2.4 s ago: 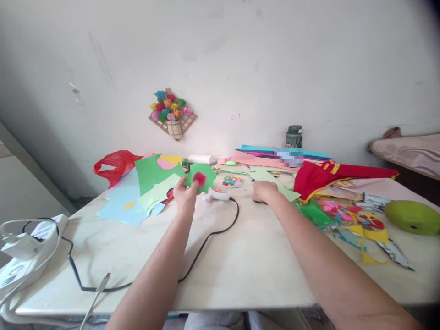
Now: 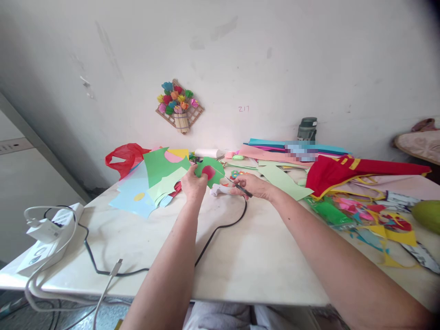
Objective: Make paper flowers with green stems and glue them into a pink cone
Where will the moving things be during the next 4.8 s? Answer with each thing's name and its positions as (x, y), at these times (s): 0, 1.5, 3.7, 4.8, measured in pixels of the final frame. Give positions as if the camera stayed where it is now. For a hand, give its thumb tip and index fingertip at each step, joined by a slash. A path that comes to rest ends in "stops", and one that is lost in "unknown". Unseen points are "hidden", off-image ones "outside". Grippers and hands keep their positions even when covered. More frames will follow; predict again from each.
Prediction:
right hand: (229, 193)/(233, 190) (230, 192)/(233, 190) (231, 190)/(233, 187) (237, 186)/(234, 184)

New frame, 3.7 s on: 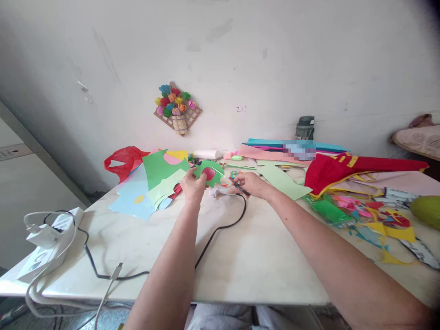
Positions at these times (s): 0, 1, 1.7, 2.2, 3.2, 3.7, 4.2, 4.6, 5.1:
pink paper cone with green collar: (208, 173) hidden (215, 182) (213, 184) (216, 181) (220, 179) (221, 178) (222, 177) hidden
black-handled scissors: (232, 182) (240, 180) (241, 181) (239, 183) (237, 181) (237, 178) (237, 177) (237, 178) (248, 164)
right hand: (230, 191)/(232, 188) (235, 187)/(232, 185) (236, 187)/(235, 187) (234, 191)/(232, 188) (232, 187)/(232, 185) (231, 186)/(234, 185) (231, 185)/(235, 184) (230, 184)/(236, 184) (239, 170)/(244, 170)

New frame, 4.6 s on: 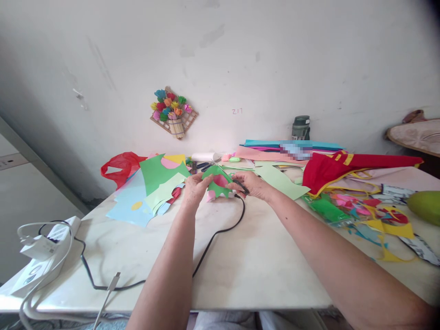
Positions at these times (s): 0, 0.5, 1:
black-handled scissors: (234, 181) (245, 166) (236, 168)
right hand: (227, 187)/(233, 186) (236, 172)/(241, 173) (231, 179)/(233, 173)

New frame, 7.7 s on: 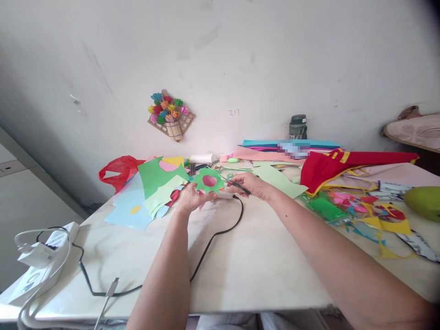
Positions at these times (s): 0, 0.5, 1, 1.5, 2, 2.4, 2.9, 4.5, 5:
pink paper cone with green collar: hidden (214, 182) (214, 181) (215, 179) (216, 178) (215, 178) (221, 187) (197, 177) hidden
black-handled scissors: (232, 182) (231, 182) (231, 180) (232, 181) (231, 181) (232, 179) (237, 166) (228, 173) (231, 188)
right hand: (227, 191)/(228, 189) (227, 191)/(232, 190) (226, 189)/(230, 190) (225, 188)/(231, 187) (224, 188)/(229, 186) (225, 185)/(232, 186) (232, 178)/(234, 171) (225, 187)/(226, 181) (231, 195)/(229, 196)

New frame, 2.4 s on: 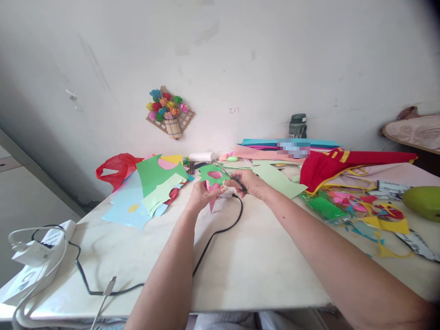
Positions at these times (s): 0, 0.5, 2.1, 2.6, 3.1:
pink paper cone with green collar: (214, 176) (221, 186) (196, 175) hidden hidden
black-handled scissors: (232, 178) (237, 165) (228, 171) (230, 186) (228, 188)
left hand: (223, 190)/(213, 193) (220, 200)/(216, 189) (202, 182)/(200, 177) unknown
right hand: (224, 184)/(232, 184) (232, 176)/(234, 170) (225, 185)/(225, 179) (231, 194)/(228, 194) (229, 196)/(227, 196)

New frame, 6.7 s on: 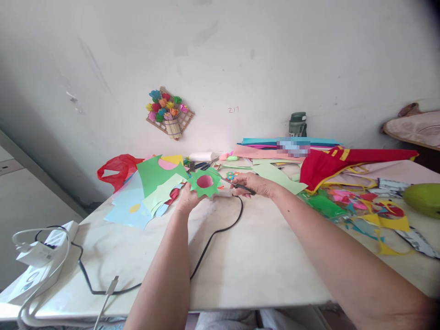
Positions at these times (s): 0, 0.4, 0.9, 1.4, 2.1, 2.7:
pink paper cone with green collar: (205, 182) (206, 183) hidden hidden (217, 178) (217, 177)

